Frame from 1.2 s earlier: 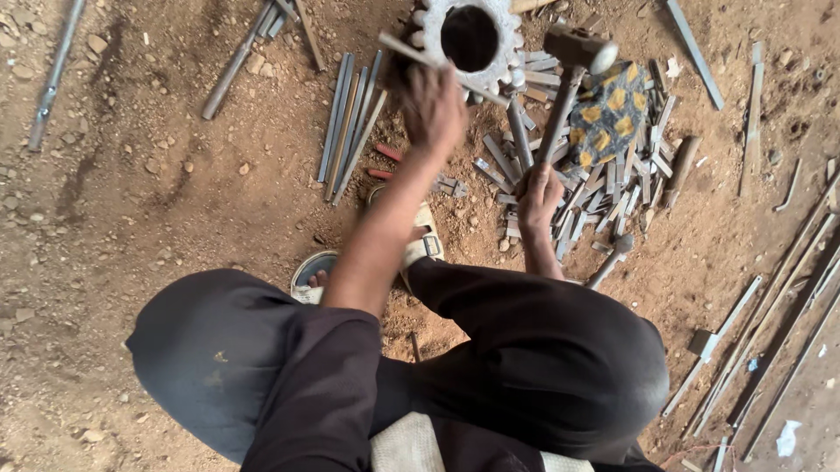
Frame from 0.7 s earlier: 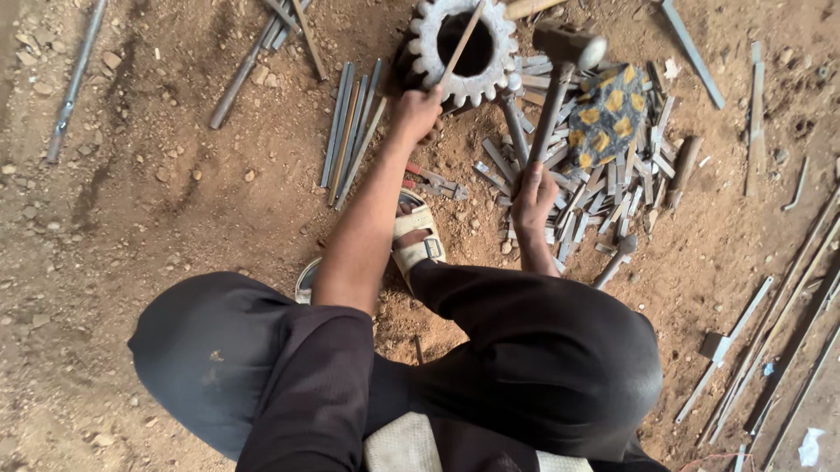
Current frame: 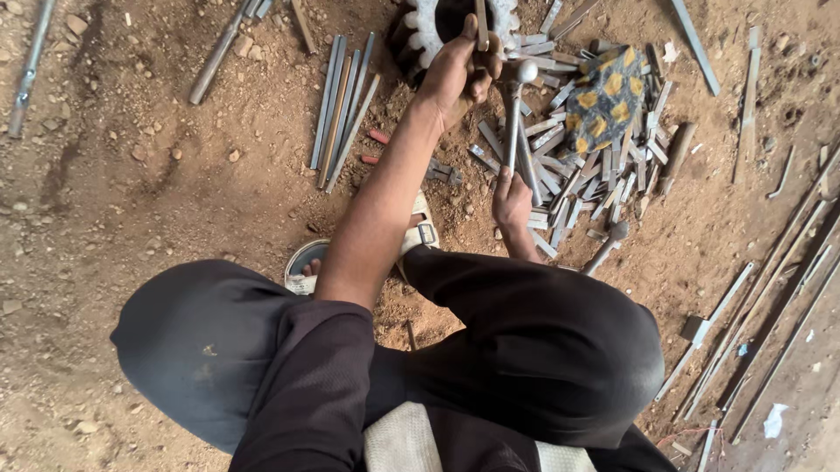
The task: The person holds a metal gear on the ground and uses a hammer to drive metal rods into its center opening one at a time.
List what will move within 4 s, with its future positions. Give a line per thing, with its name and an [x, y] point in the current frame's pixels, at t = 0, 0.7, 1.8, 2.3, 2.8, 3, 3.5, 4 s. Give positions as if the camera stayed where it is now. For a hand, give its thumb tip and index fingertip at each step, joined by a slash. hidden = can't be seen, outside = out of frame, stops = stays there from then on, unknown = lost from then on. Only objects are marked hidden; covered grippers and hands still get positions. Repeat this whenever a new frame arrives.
ball-peen hammer: [512, 122] [524, 65] [508, 125] [507, 125] [544, 82] [644, 76] [538, 93] [569, 95]
thin flat metal rod: [480, 16] [462, 34] [470, 12] [468, 19] [452, 40] [460, 43] [435, 49] [457, 29]
left hand: [467, 22]/[495, 51] [443, 92]/[446, 114] [458, 22]/[481, 47] [458, 25]/[469, 50] [444, 90]/[442, 108] [442, 97]/[440, 115] [475, 97]/[455, 90] [431, 81]/[432, 102]
right hand: [507, 167]/[498, 187] [527, 119]/[511, 131] [499, 170]/[495, 187] [499, 171]/[492, 190] [530, 151]/[514, 166] [563, 116]/[538, 128] [525, 156]/[512, 173] [542, 159]/[523, 174]

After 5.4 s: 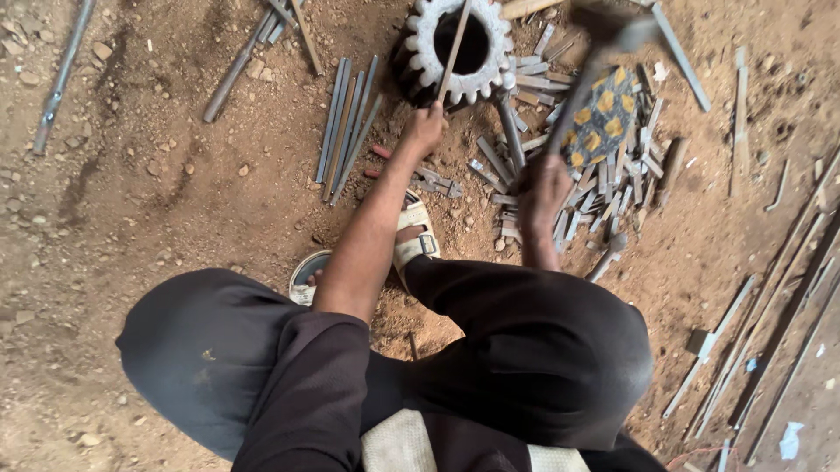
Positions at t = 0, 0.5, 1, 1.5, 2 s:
ball-peen hammer: [577, 92] [513, 82] [485, 128] [481, 131] [486, 120]
thin flat metal rod: [454, 50] [457, 51] [470, 24] [462, 27] [451, 36]
left hand: [435, 103]/[444, 127] [437, 103]/[438, 129] [459, 45]/[482, 67] [453, 33]/[480, 52] [446, 78]/[458, 93]
right hand: [551, 159]/[527, 170] [506, 141]/[495, 151] [485, 173]/[481, 183] [483, 174]/[476, 188] [489, 171]/[480, 186]

